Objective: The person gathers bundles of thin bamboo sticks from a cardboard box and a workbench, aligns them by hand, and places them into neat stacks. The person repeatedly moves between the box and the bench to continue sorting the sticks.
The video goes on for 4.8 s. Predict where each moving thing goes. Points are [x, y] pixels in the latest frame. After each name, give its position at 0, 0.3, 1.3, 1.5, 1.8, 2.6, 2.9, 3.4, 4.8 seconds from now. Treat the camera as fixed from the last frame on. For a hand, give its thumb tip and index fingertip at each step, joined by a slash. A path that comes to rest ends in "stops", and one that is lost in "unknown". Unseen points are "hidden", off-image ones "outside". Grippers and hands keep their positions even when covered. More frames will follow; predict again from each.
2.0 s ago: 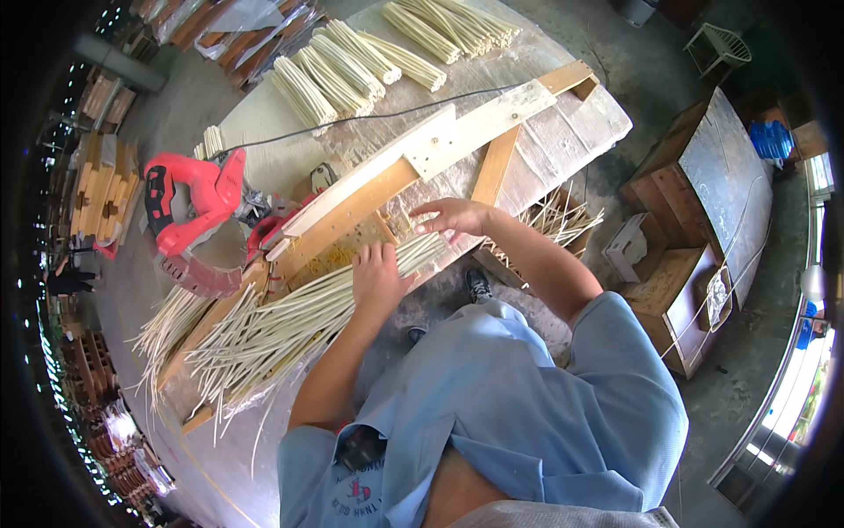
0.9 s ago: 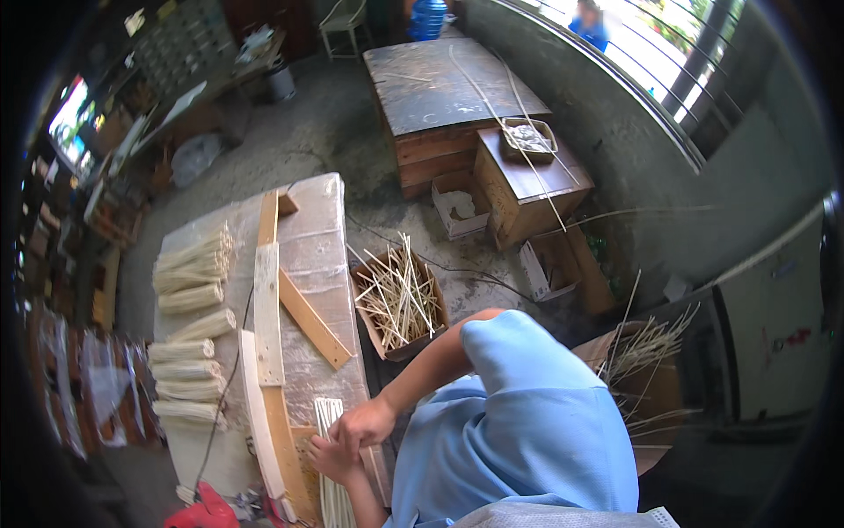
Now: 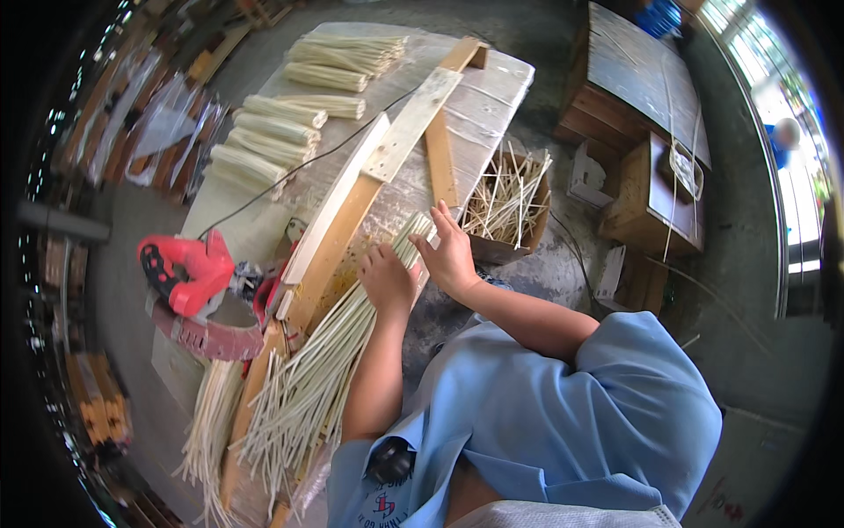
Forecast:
bundle of long pale bamboo sticks: [330, 346] [334, 339] [335, 338] [337, 338] [333, 338] [313, 387] [241, 452] [195, 440] [270, 165]
left hand: [412, 264]/[387, 252] [416, 265]/[391, 251] [414, 267]/[388, 253] [415, 268]/[388, 256] [415, 269]/[386, 257] [438, 328]/[418, 314] [283, 446]/[252, 399] [264, 401]/[244, 367] outside
right hand: [414, 237]/[437, 210] [426, 218]/[445, 217] [404, 223]/[404, 236] [399, 230]/[407, 246] [388, 215]/[399, 218] [429, 263]/[400, 253] [420, 323]/[384, 314] [380, 359]/[331, 330] [339, 269]/[312, 243]

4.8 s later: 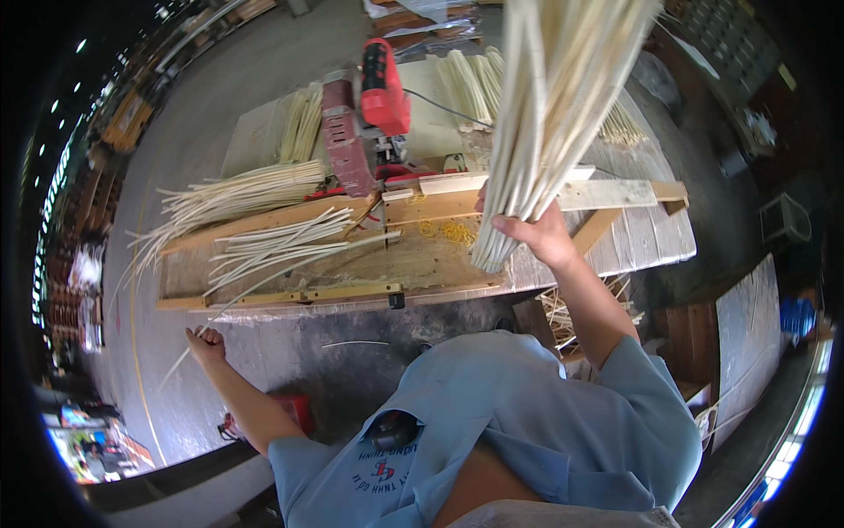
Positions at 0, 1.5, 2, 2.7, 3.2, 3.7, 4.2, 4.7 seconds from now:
bundle of long pale bamboo sticks: [547, 119] [281, 231] [178, 324] [174, 124] [234, 169] [254, 162] stops
left hand: [180, 322]/[196, 326] [404, 268]/[381, 227] [216, 369]/[225, 325] [288, 414]/[294, 412] [298, 397]/[302, 395] [330, 407]/[337, 406] [425, 399]/[423, 407] [426, 400]/[424, 406]
right hand: [496, 221]/[493, 186] [396, 282]/[388, 240] [313, 363]/[291, 322] [243, 150]/[247, 119] [276, 165]/[284, 144] [187, 285]/[192, 282] [380, 342]/[383, 338] [363, 354]/[363, 350]

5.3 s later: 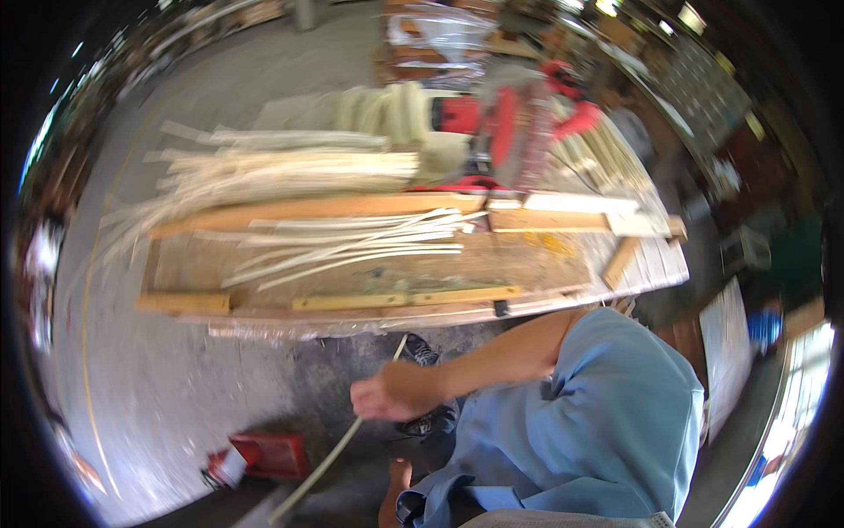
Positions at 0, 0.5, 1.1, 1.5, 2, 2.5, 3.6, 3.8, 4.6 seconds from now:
single short bamboo stick: [353, 429] [548, 229] [560, 222] [482, 244] hidden hidden hidden hidden hidden
left hand: [415, 452]/[412, 454] [401, 393]/[404, 395] [444, 350]/[441, 356] [443, 361]/[438, 366] [438, 396]/[434, 400] [435, 338]/[438, 343] [485, 499]/[486, 496] outside/[490, 523] outside
right hand: [372, 417]/[368, 414] [562, 237]/[563, 233] [570, 229]/[570, 226] [449, 256]/[454, 256] [527, 230]/[528, 227] [527, 240]/[530, 240] [499, 501]/[484, 505] outside outside

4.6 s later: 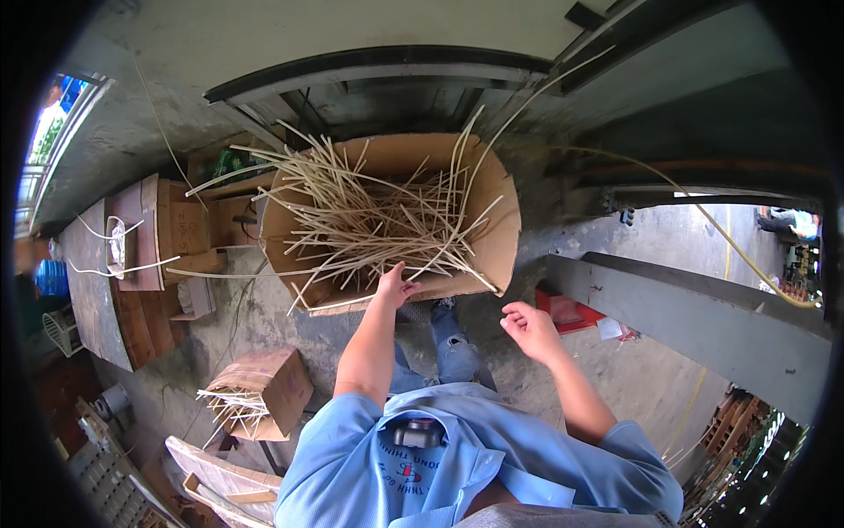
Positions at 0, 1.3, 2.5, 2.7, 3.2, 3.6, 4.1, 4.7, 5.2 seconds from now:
left hand: [402, 257]/[404, 265] [403, 248]/[414, 223] [356, 241]/[354, 240] [360, 236]/[356, 231] [483, 236]/[466, 217] [406, 231]/[403, 233] [369, 205]/[344, 198] [364, 205]/[357, 194] [410, 243]/[386, 221]
right hand: [502, 323]/[505, 313] [433, 276]/[438, 259] [430, 274]/[437, 276] [407, 281]/[414, 281] [398, 261]/[398, 243] [448, 220]/[448, 203] [371, 199]/[373, 189] [369, 209]/[369, 197] [445, 239]/[460, 225]

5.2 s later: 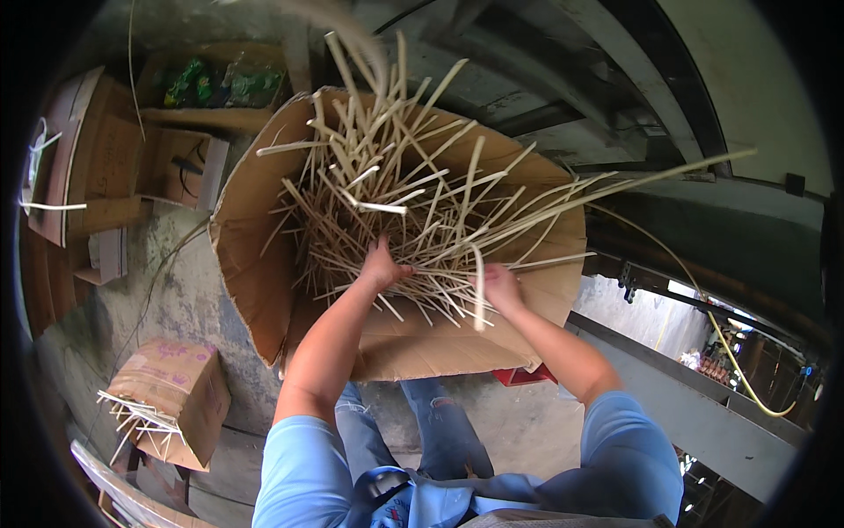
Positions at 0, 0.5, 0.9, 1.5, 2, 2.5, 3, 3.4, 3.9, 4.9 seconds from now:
large bunch of uneven bamboo sticks: [481, 240] [459, 239] [452, 230] [463, 235] [478, 248] [518, 272] [563, 277] [572, 293] [583, 302] [737, 331]
left hand: [403, 273]/[372, 231] [440, 260]/[400, 219] [446, 238]/[417, 209] [482, 256]/[469, 231] [435, 241]/[436, 208] [419, 205]/[419, 203] [514, 264]/[511, 253] [487, 312]/[495, 263] [343, 344]/[342, 335] [638, 392]/[712, 282]
right hand: [453, 280]/[469, 265] [457, 258]/[471, 235] [434, 263]/[437, 215] [431, 254]/[436, 238] [435, 257]/[437, 251] [480, 272]/[484, 267] [535, 274]/[542, 251] [573, 283]/[577, 278] [589, 274]/[592, 271] [733, 357]/[738, 336]

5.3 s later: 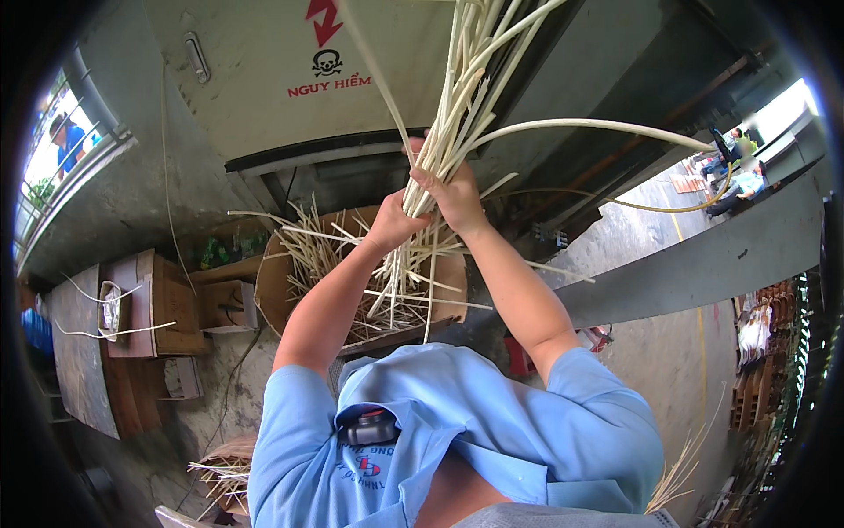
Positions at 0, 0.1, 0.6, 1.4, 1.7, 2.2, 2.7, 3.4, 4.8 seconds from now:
large bunch of uneven bamboo sticks: [429, 172] [417, 176] [400, 168] [377, 163] [367, 159] [351, 172] [311, 206] [299, 190] [216, 258]
small bunch of uneven bamboo sticks: hidden hidden [434, 220] [440, 195] [434, 201] [472, 195] [550, 200] [459, 204] [479, 180]
left hand: [428, 218]/[426, 201] [422, 211]/[419, 195] [421, 192]/[422, 184] [407, 185]/[408, 182] [400, 175]/[402, 173] [388, 186]/[387, 184] [333, 221]/[332, 216] [339, 205]/[332, 201] [235, 266]/[230, 245]
right hand: [424, 167]/[432, 142] [451, 189]/[468, 165] [419, 225]/[431, 214] [419, 194]/[420, 191] [422, 194]/[426, 185] [463, 178]/[456, 184] [571, 159]/[561, 163] [432, 199]/[426, 204] [477, 148]/[468, 158]

